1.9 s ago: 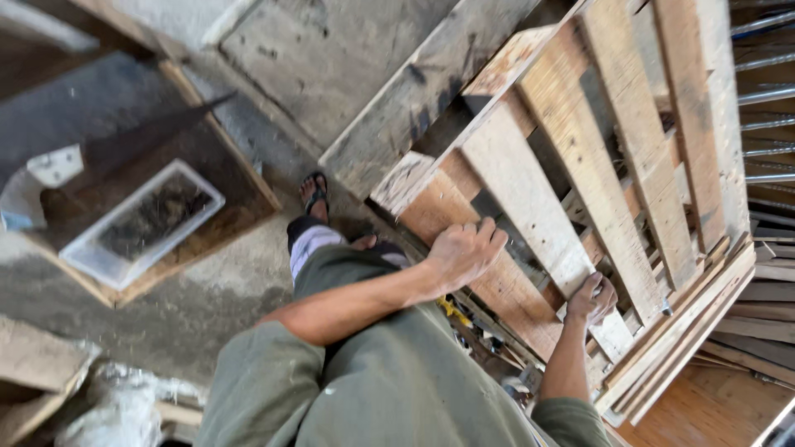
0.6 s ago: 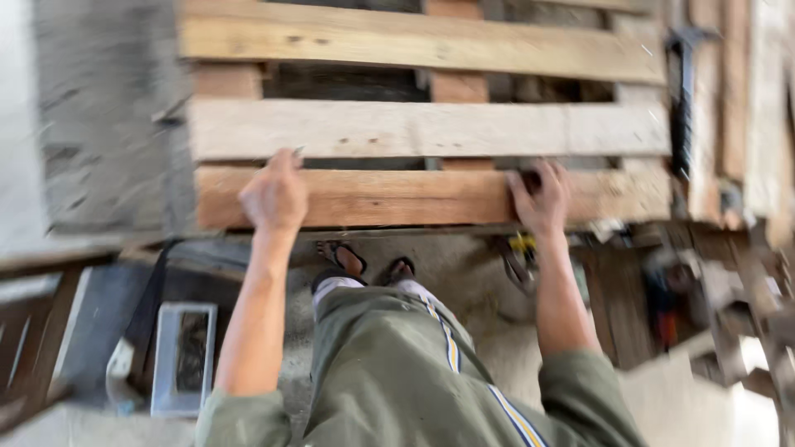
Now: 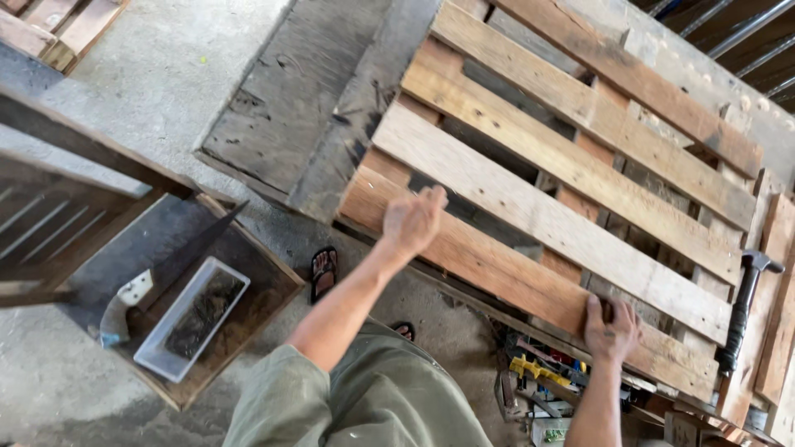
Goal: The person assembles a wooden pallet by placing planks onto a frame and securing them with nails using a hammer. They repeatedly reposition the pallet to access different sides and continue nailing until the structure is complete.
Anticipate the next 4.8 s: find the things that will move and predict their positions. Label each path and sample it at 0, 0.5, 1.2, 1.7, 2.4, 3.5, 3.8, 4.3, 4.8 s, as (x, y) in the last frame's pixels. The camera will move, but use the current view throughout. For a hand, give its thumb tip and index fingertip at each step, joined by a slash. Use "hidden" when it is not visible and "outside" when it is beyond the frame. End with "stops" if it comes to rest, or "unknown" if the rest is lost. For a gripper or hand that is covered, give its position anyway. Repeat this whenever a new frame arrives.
wooden pallet: (584, 183) (572, 159) (572, 155) (577, 164) (555, 211) (610, 199) (575, 233) (560, 265) (580, 245)
small bunch of metal nails: hidden hidden hidden hidden hidden (412, 174) (416, 184) (427, 190) (428, 192)
left hand: (446, 199)/(436, 200) (441, 221)/(439, 212) (439, 224)/(436, 214) (440, 218)/(437, 212) (434, 220)/(442, 212) (397, 195)/(392, 195) (414, 196)/(406, 189) (426, 195)/(421, 197) (427, 196)/(421, 200)
right hand: (593, 299)/(603, 297) (577, 273)/(582, 272) (580, 275)/(586, 282) (582, 279)/(588, 291) (582, 289)/(588, 288) (607, 309)/(608, 308) (603, 315)/(620, 304) stops

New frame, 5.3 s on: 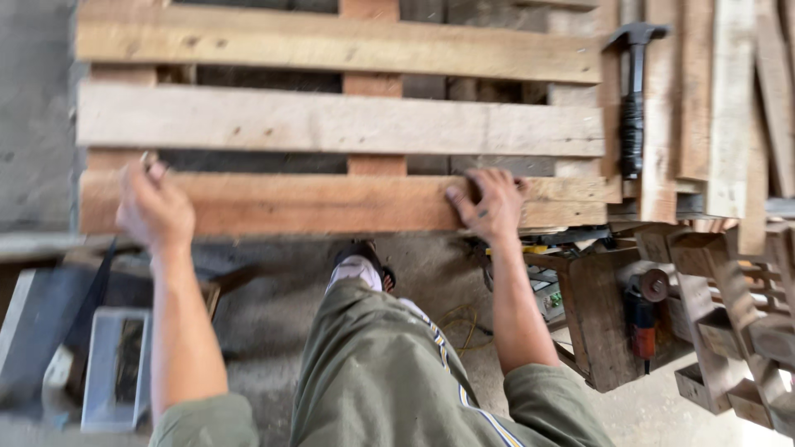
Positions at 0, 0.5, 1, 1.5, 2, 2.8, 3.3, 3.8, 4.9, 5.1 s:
wooden pallet: (373, 45) (373, 40) (375, 39) (375, 40) (377, 54) (375, 47) (371, 39) (382, 29) (362, 18) (379, 3)
small bunch of metal nails: (148, 159) (137, 167) (256, 162) (284, 182) (284, 187) (283, 183) (283, 188) (286, 157) (271, 140) (270, 175)
left hand: (155, 170)/(152, 170) (153, 175)/(149, 180) (267, 162)/(271, 169) (286, 171)/(286, 178) (286, 179)/(285, 184) (283, 178)/(281, 179) (278, 172)/(278, 178) (293, 160)/(286, 163) (281, 149)/(276, 150) (277, 183)/(274, 180)
right hand: (448, 191)/(469, 172) (455, 186)/(473, 165) (479, 179)/(474, 158) outside outside outside unknown

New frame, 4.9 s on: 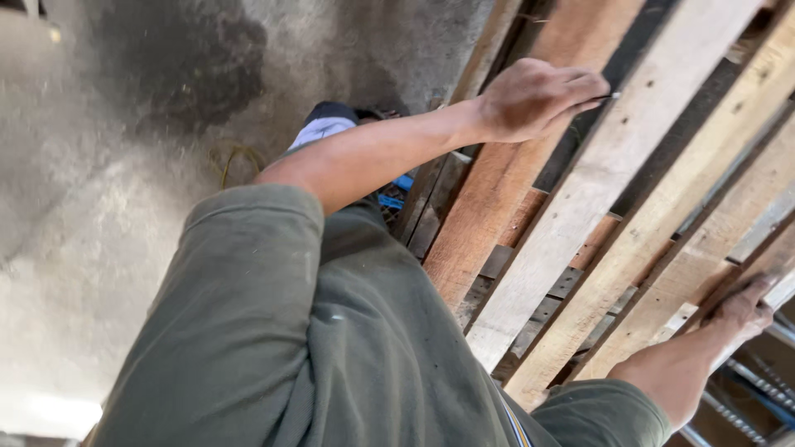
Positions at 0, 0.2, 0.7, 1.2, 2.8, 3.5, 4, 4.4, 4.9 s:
wooden pallet: (646, 236) (624, 238) (628, 229) (623, 245) (622, 241) (595, 217) (596, 219) (600, 221) (640, 254)
small bunch of metal nails: (606, 97) (571, 77) hidden hidden hidden hidden hidden hidden hidden
left hand: (589, 104)/(590, 96) (557, 81)/(561, 78) (414, 125)/(409, 130) (439, 133)/(436, 138) (447, 117)/(454, 114) (514, 114)/(516, 113) (513, 129)/(513, 135) (484, 39)/(485, 49) (616, 33)/(599, 38)
right hand: (778, 263)/(754, 291) (769, 265)/(754, 294) (773, 269)/(752, 294) (754, 265)/(751, 287) (675, 383)/(666, 379) (484, 384)/(498, 414) (479, 381)/(491, 404) (491, 401)/(495, 407) (489, 397)/(497, 399)

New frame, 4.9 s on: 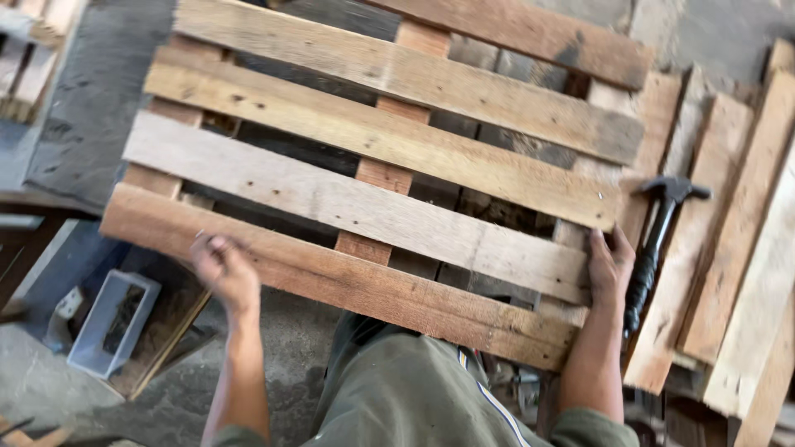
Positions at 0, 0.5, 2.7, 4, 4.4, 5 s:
wooden pallet: (393, 140) (391, 141) (395, 125) (465, 121) (411, 138) (400, 133)
black claw hammer: (655, 246) (655, 246) (660, 255) (663, 232) stops
small bunch of metal nails: hidden (260, 208) hidden hidden hidden (175, 213)
left hand: (216, 239)/(224, 242) (262, 210)/(259, 208) (129, 203)/(124, 200) unknown
right hand: (595, 229)/(603, 215) (600, 234)/(605, 223) (665, 309)/(652, 294) (575, 196)/(627, 171) (580, 202)/(620, 182) (589, 193)/(623, 174)

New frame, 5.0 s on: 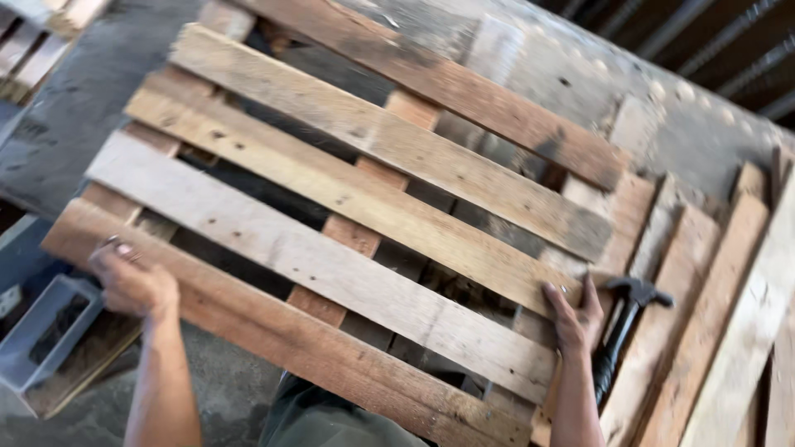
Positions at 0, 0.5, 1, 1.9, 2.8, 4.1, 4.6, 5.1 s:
wooden pallet: (366, 199) (435, 202) (387, 182) (418, 212) (376, 193) (374, 199) stops
tan plank with a grey end: (388, 139) (388, 139) (388, 139) (388, 139) (388, 139) (424, 60) (434, 67) (411, 61)
small bunch of metal nails: (116, 245) (199, 253) (201, 279) (170, 267) (163, 238) hidden hidden hidden
left hand: (125, 255)/(113, 255) (199, 259)/(201, 256) (200, 284)/(201, 279) (175, 272)/(172, 265) (171, 250)/(167, 253) unknown
right hand: (548, 286)/(585, 271) (523, 285)/(568, 288) unknown

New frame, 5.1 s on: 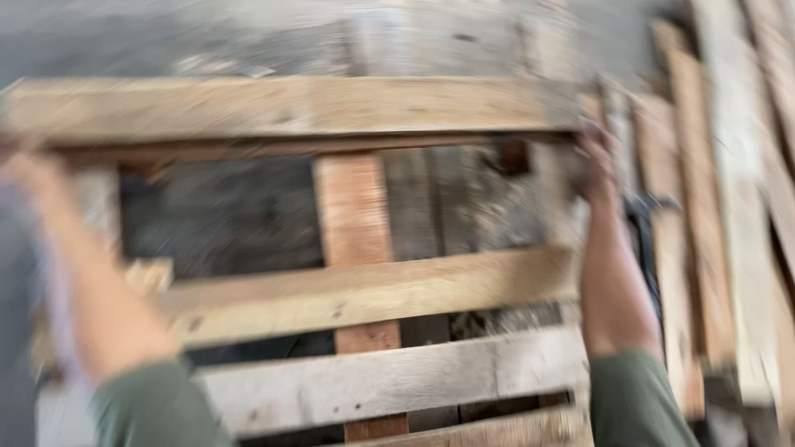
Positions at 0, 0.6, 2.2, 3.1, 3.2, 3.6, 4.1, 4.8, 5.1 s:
tan plank with a grey end: (304, 106) (322, 107) (344, 202) (354, 206) (358, 205) (366, 207) (375, 202) stops
black claw hammer: (646, 255) (646, 255) (646, 255) (646, 255) (646, 255) (646, 255) (646, 255) (672, 276) (693, 256)
small bunch of metal nails: hidden (3, 109) hidden hidden hidden (547, 187) (561, 168) (564, 164) (565, 162)
right hand: (568, 140)/(581, 117) (580, 127)/(584, 123) (588, 209)/(591, 202) (585, 206)/(592, 198) (584, 207)/(589, 200) (586, 206)/(590, 200) (610, 223)/(619, 207) (668, 261)/(671, 235) (683, 250)/(708, 212)

